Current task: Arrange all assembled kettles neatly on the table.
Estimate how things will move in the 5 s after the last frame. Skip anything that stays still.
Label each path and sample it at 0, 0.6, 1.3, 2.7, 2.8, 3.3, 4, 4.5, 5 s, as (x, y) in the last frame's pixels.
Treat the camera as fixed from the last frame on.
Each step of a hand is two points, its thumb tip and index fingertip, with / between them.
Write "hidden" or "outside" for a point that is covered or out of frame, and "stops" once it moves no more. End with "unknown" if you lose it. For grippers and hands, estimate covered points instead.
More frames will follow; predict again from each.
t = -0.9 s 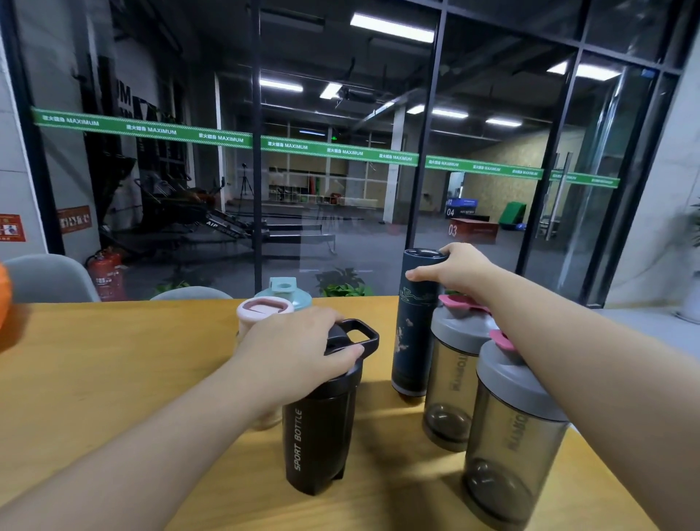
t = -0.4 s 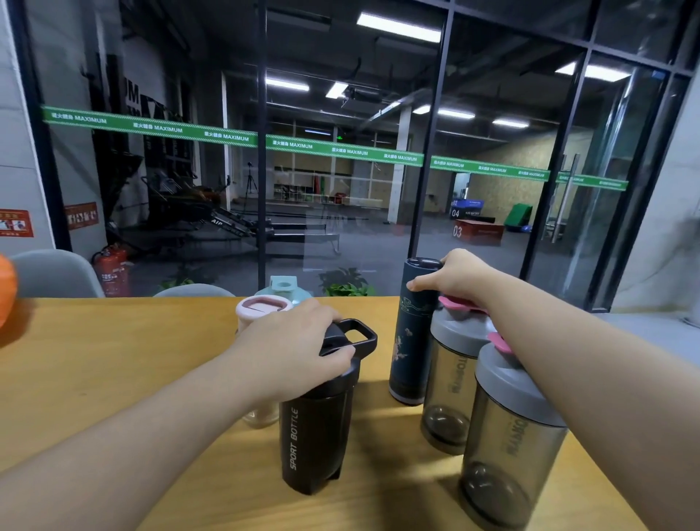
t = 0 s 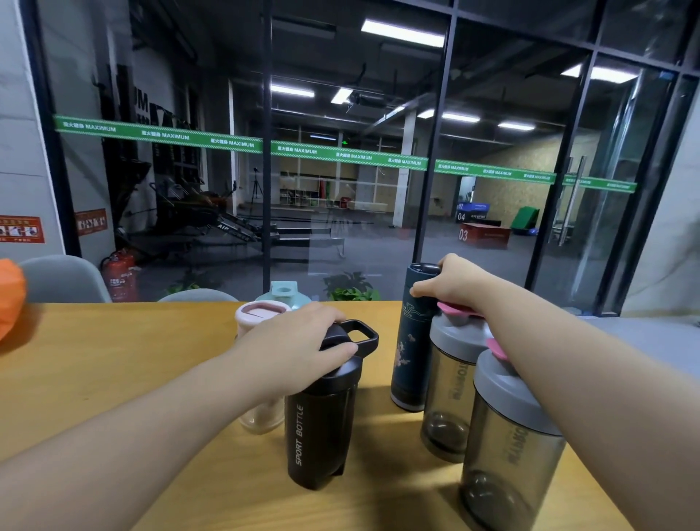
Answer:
black sport bottle: (323, 409) (344, 371) (330, 356) stops
clear bottle with pale pink lid and white sleeve: (259, 363) (259, 363) (259, 363) (300, 419) (313, 423) (354, 423) (364, 417) stops
translucent shaker with teal lid: (284, 300) (284, 300) (284, 300) (284, 300) (284, 300) (284, 300) (284, 300) (286, 338) (288, 341)
left hand: (358, 332)/(355, 311) (370, 313)/(363, 305) (354, 316)/(340, 273) (324, 371)/(326, 328) (341, 381)/(338, 332) (384, 373)/(366, 317) (317, 295)/(316, 293) (303, 308)/(299, 280) (292, 300)/(282, 291)
right hand: (413, 292)/(430, 290) (414, 291)/(429, 291) (404, 280)/(433, 265) (411, 279)/(436, 268) (410, 281)/(433, 274) (411, 281)/(430, 282) (411, 282)/(430, 281) (412, 281)/(433, 274) (408, 278)/(433, 272)

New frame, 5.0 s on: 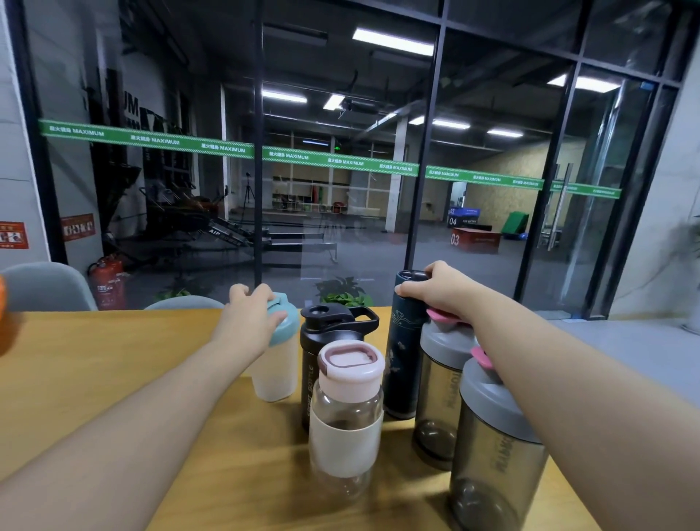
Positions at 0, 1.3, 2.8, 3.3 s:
translucent shaker with teal lid: (275, 350) outside outside outside
left hand: (280, 308)/(269, 299) (264, 396)/(283, 389) (444, 504)/(413, 401) (445, 484)/(410, 372)
right hand: (396, 285)/(421, 279) (409, 303)/(408, 294) (473, 426)/(473, 344) (475, 429)/(475, 322)

